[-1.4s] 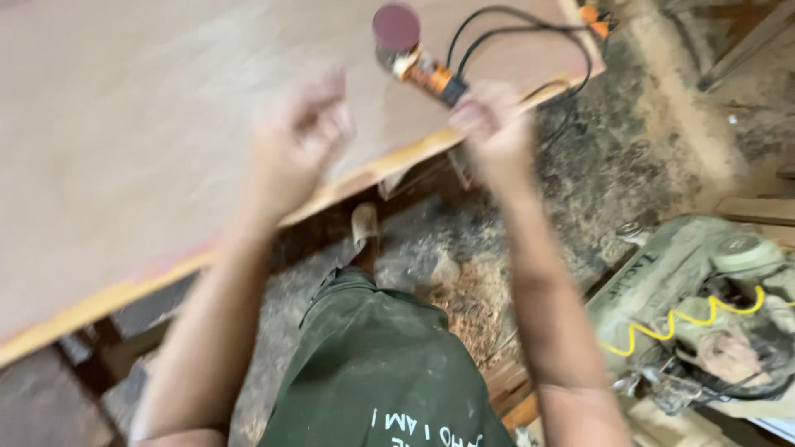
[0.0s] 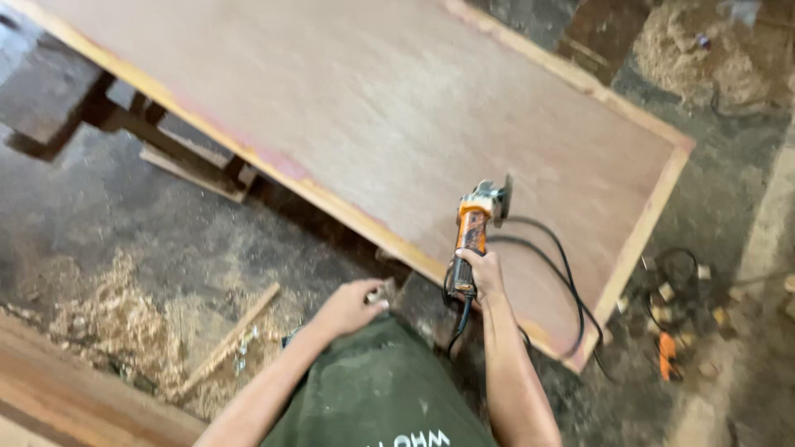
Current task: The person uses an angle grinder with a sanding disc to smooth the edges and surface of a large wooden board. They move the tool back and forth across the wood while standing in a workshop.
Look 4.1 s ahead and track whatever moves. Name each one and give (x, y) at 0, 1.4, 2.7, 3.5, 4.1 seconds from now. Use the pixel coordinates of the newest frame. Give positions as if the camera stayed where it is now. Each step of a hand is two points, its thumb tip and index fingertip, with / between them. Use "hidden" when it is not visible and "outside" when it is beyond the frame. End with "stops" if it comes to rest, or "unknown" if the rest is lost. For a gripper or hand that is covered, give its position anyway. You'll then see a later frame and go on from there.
orange angle grinder with sanding disc: (473, 230) outside (712, 302) (690, 259) (626, 325)
left hand: (385, 304)/(382, 281) (620, 403)/(613, 405) (696, 376)/(687, 340) (756, 325)/(716, 296) (642, 354)/(646, 333)
right hand: (459, 253)/(458, 250) outside (719, 299)/(700, 293) (705, 270)/(688, 270) (649, 358)/(639, 348)

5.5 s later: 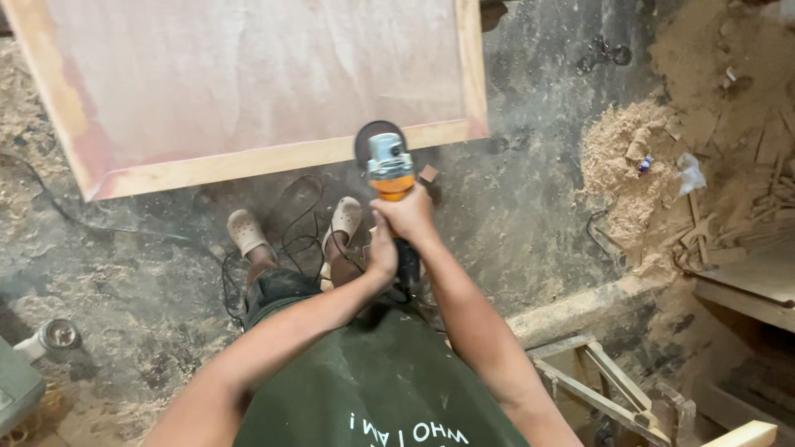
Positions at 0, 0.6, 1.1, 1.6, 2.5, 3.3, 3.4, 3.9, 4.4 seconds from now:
orange angle grinder with sanding disc: (393, 184) (494, 171) (423, 166) (330, 177) (467, 153) (453, 150) (445, 153) (380, 163) (432, 162)
left hand: (375, 216)/(398, 220) (473, 187)/(480, 216) (405, 190)/(434, 216) (321, 213)/(347, 209) (448, 183)/(470, 209) (436, 177)/(457, 204) (426, 181)/(450, 208) (366, 195)/(396, 206) (418, 195)/(444, 210)
right hand: (372, 200)/(382, 187) (473, 176)/(475, 172) (402, 179)/(407, 173) (308, 199)/(323, 183) (450, 167)/(454, 163) (434, 164)/(438, 158) (423, 167)/(427, 162) (359, 182)/(369, 169) (412, 181)/(420, 169)

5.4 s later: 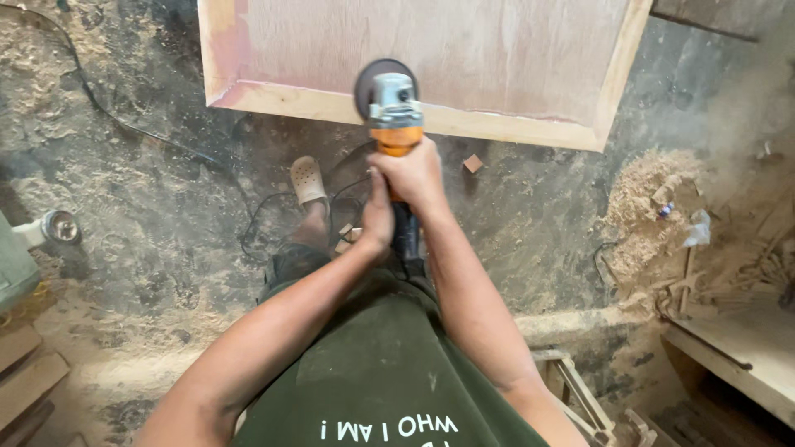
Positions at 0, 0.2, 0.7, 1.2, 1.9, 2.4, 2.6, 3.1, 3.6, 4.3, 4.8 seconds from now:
orange angle grinder with sanding disc: (396, 138) (356, 140) (482, 157) (413, 145) (300, 129) (271, 134) (250, 138) (258, 153) (287, 143) (301, 156) (332, 161)
left hand: (373, 174)/(399, 182) (344, 182)/(373, 180) (451, 184)/(472, 215) (387, 174)/(417, 192) (284, 165)/(328, 177) (252, 172)/(298, 181) (242, 179)/(289, 181) (249, 190)/(289, 187) (266, 179)/(301, 178) (282, 191)/(319, 192) (306, 193)/(328, 194)
right hand: (372, 157)/(385, 150) (341, 162)/(360, 143) (457, 169)/(464, 164) (383, 158)/(392, 155) (261, 147)/(277, 139) (219, 153)/(245, 139) (209, 160)/(235, 142) (216, 172)/(241, 152) (244, 161)/(267, 146) (259, 169)/(280, 157) (283, 170)/(302, 160)

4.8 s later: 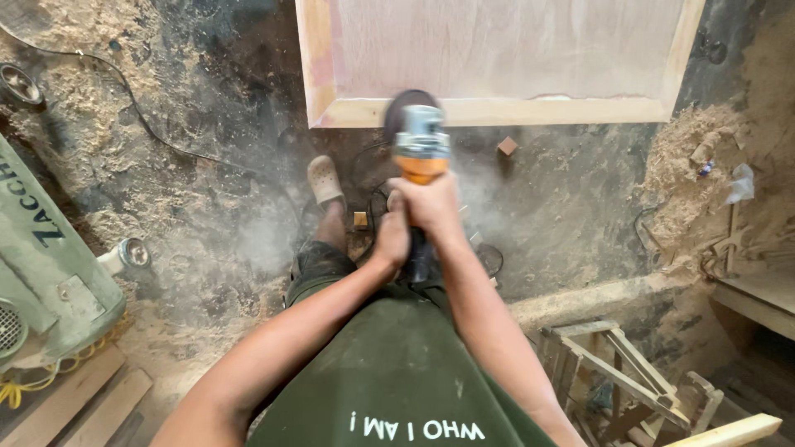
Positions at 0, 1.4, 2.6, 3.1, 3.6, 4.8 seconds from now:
orange angle grinder with sanding disc: (421, 166) (537, 148) (318, 138) (383, 166) (347, 161) (393, 167)
left hand: (395, 199)/(406, 197) (508, 173)/(516, 195) (314, 181)/(345, 178) (367, 198)/(384, 191) (333, 199)/(356, 189) (371, 201)/(392, 196)
right hand: (390, 181)/(402, 169) (515, 158)/(519, 154) (301, 163)/(323, 141) (359, 182)/(378, 167) (334, 182)/(352, 158) (373, 185)/(390, 170)

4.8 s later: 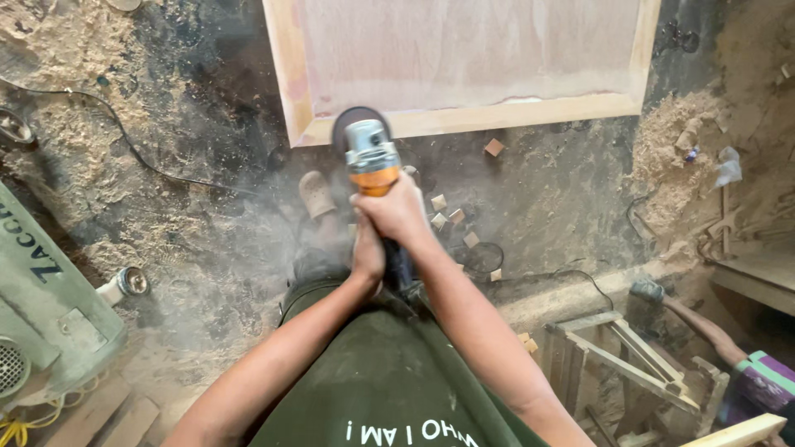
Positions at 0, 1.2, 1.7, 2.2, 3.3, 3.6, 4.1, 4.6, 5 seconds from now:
orange angle grinder with sanding disc: (375, 178) (377, 181) (418, 175) (538, 164) (605, 144) (559, 145) (482, 152) (419, 159) (342, 164)
left hand: (358, 212)/(378, 205) (355, 213)/(380, 219) (395, 206)/(415, 209) (514, 191)/(527, 201) (579, 163)/(577, 193) (532, 168)/(536, 199) (460, 179)/(477, 197) (396, 187)/(426, 196) (328, 199)/(366, 211)
right hand: (356, 197)/(372, 180) (350, 197)/(366, 187) (406, 190)/(420, 174) (537, 171)/(542, 161) (588, 149)/(590, 148) (540, 154)/(544, 152) (461, 166)/(465, 163) (394, 174)/(403, 171) (315, 187)/(328, 172)

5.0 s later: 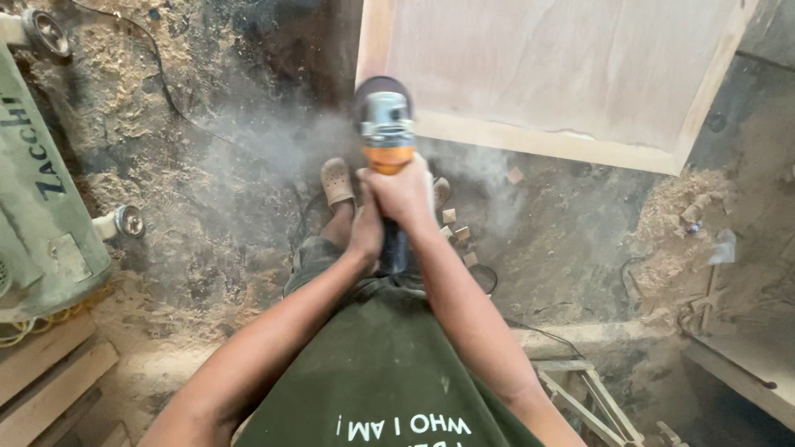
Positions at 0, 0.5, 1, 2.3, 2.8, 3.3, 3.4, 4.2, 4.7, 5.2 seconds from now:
orange angle grinder with sanding disc: (389, 155) (401, 172) (537, 192) (599, 235) (343, 211) (287, 159) (296, 156) (320, 159) (401, 170) (546, 185)
left hand: (364, 186)/(393, 207) (384, 207)/(400, 207) (512, 213)/(509, 214) (554, 271)/(540, 259) (281, 232)/(279, 211) (256, 183)/(250, 183) (269, 179)/(262, 179) (306, 184)/(297, 185) (395, 195)/(383, 195) (553, 209)/(538, 210)
right hand: (363, 171)/(377, 160) (398, 187)/(415, 171) (540, 200)/(548, 190) (592, 228)/(586, 220) (362, 205)/(355, 198) (322, 159)/(303, 144) (331, 155)/(313, 141) (354, 155)/(335, 140) (422, 165)/(403, 152) (555, 181)/(537, 168)

